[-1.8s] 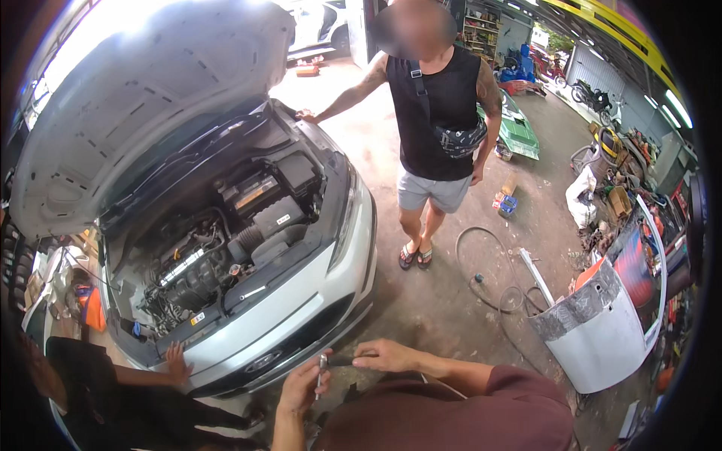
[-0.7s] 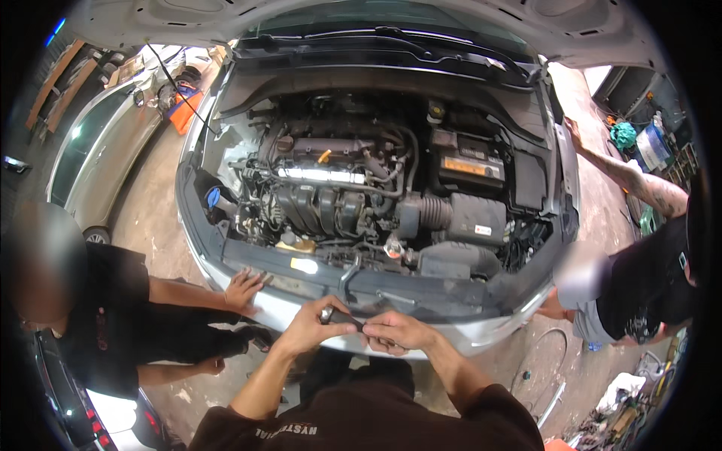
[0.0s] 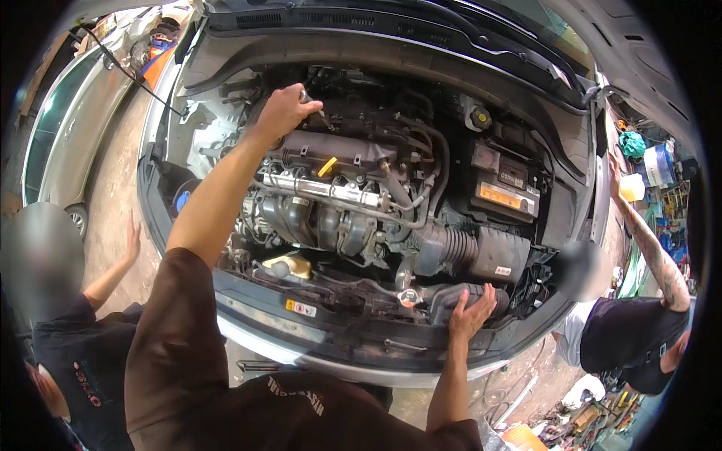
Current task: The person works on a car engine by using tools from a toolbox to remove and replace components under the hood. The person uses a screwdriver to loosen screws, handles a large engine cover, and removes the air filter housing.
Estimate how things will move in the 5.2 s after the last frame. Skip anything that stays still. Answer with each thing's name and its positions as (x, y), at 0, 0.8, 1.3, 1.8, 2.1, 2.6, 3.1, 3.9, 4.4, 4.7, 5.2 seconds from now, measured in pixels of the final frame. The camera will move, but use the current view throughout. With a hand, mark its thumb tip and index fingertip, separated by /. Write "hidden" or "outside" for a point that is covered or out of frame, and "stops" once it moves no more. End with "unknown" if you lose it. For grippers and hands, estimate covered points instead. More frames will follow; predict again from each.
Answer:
ratchet wrench with socket extension: (309, 104) (328, 101) (335, 98) (333, 101) (321, 100) (295, 90) (285, 99) (291, 91) (295, 87) (295, 96) (295, 93)
left hand: (320, 105)/(301, 102) (338, 76)/(335, 87) (345, 89)/(322, 86) (335, 92)/(323, 90) (342, 91)/(327, 89) (303, 88)/(292, 81) (309, 92)/(305, 77) (314, 95)/(306, 81) (302, 87)/(277, 93) (311, 85)/(295, 88) (306, 85)/(292, 87)

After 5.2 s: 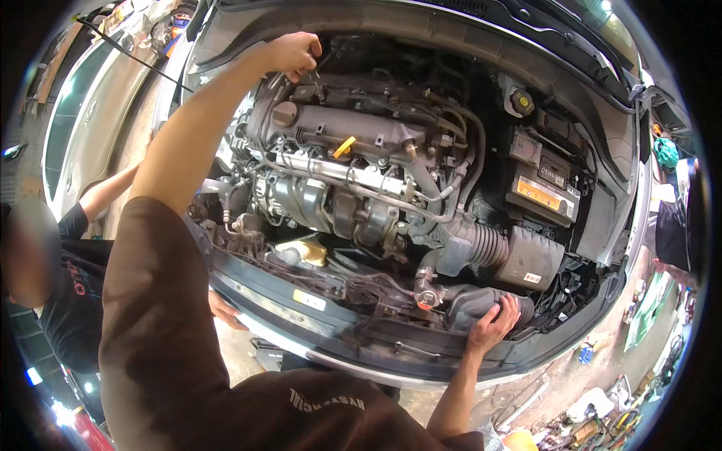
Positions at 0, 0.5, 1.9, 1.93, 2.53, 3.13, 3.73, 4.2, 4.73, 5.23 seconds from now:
ratchet wrench with socket extension: (309, 65) (305, 63) (261, 75) (260, 75) (280, 73) (283, 73) (284, 58) (278, 68) (282, 70) (383, 93)
left hand: (321, 56)/(306, 60) (314, 56)/(299, 51) (263, 63)/(254, 69) (263, 64)/(254, 69) (293, 43)/(279, 33) (282, 48)/(269, 52) (294, 53)/(272, 59) (280, 52)/(264, 50) (279, 49)/(263, 45) (383, 87)/(375, 78)

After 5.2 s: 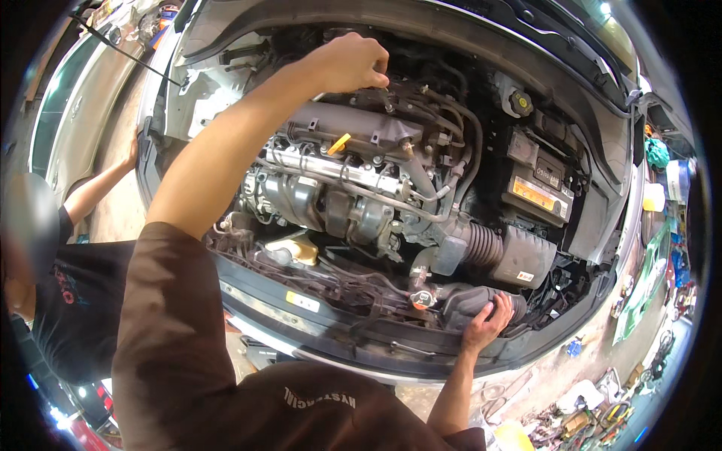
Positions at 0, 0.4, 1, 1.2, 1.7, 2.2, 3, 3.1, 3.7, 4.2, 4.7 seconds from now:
ratchet wrench with socket extension: (381, 89) (383, 89) (400, 83) (398, 84) (394, 73) (376, 68) (389, 77) (392, 79) (233, 181) (278, 289) (232, 317)
left hand: (383, 84)/(373, 74) (384, 85)/(373, 82) (411, 80)/(403, 68) (402, 85)/(395, 72) (396, 54)/(384, 50) (402, 61)/(372, 60) (404, 69)/(392, 57) (405, 69)/(396, 59) (259, 161)/(260, 167) (263, 269)/(252, 264) (247, 361)/(237, 355)

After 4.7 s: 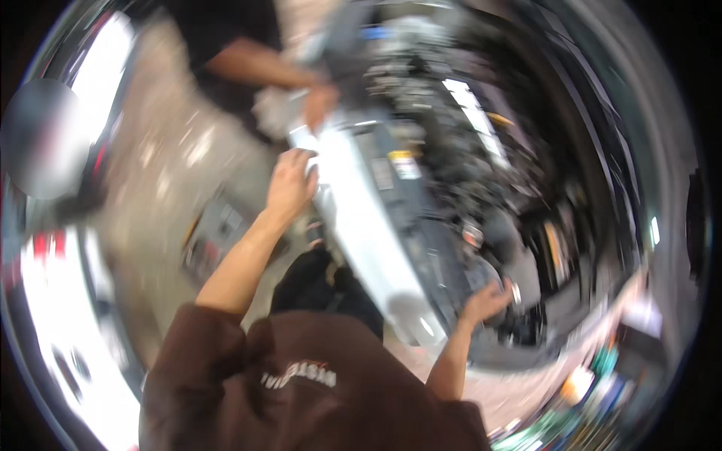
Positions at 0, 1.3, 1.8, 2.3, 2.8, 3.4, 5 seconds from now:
gray plastic engine cover: (220, 235) (220, 235) (227, 244) (210, 285) stops
orange and black screwdriver: hidden hidden hidden (233, 254) (234, 253) (211, 273) (234, 254)
left hand: (310, 168)/(308, 156) (243, 278)/(245, 279) (226, 266)/(236, 270) (205, 313)/(211, 319) (248, 333)/(244, 334) (218, 289)/(219, 286) (239, 255)/(238, 256)
right hand: (495, 280)/(505, 278) (262, 236)/(274, 230) (243, 232)/(258, 227) (231, 288)/(242, 283) (237, 252)/(240, 247) (217, 278)/(218, 276) (355, 195)/(376, 175)

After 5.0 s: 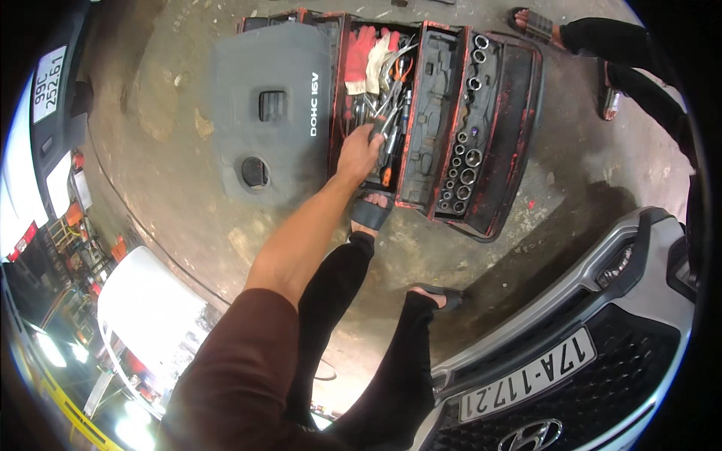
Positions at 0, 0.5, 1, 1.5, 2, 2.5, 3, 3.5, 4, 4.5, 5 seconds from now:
orange and black screwdriver: (378, 125) (377, 129) (376, 132) (375, 136) (386, 159) (367, 130) (384, 166) (411, 168) (405, 169) (415, 166) (426, 165)
red and white work gloves: (370, 59) (364, 52) (275, 15) (265, 97) stops
orange and black screwdriver: (389, 161) (389, 161) (389, 161) (389, 161) (392, 164) (394, 166) (397, 169) (423, 168) (395, 163) (398, 158) (373, 171)
left hand: (382, 135)/(374, 125) (372, 88)/(379, 81) (279, 11)/(275, 10) (365, 158)/(364, 144) (386, 168)/(372, 159) (378, 146)/(368, 144) (398, 192)/(405, 180) (425, 189)/(424, 176) (417, 183)/(398, 155) (416, 179)/(403, 151) (373, 184)/(366, 176)
right hand: outside outside outside (577, 449)/outside (593, 446)/(601, 450) (598, 441)/(606, 447) outside outside outside (580, 449)/outside (587, 446)/outside

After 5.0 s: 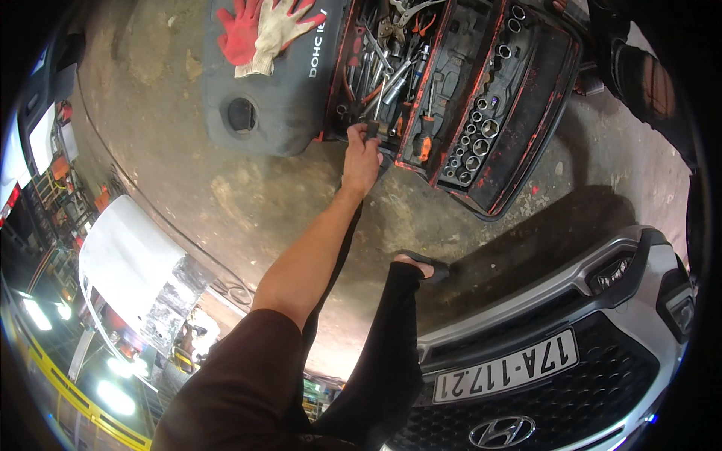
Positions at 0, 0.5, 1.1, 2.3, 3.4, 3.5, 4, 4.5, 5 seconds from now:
orange and black screwdriver: (373, 124) (415, 169) outside (595, 438) (591, 442) (590, 442) (590, 439) (584, 448) (572, 450)
left hand: (373, 138)/(366, 129) (429, 186)/(420, 173) outside (600, 439)/(600, 433) (593, 445)/(591, 444) (592, 444)/(592, 444) (597, 440)/(595, 441) (590, 450)/(590, 450) (577, 450)/(577, 450)
right hand: outside outside outside (573, 437)/(577, 435) (580, 428)/(584, 422) (583, 429)/(584, 422) (586, 429)/(583, 423) (567, 442)/(568, 435) (563, 436)/(568, 432)

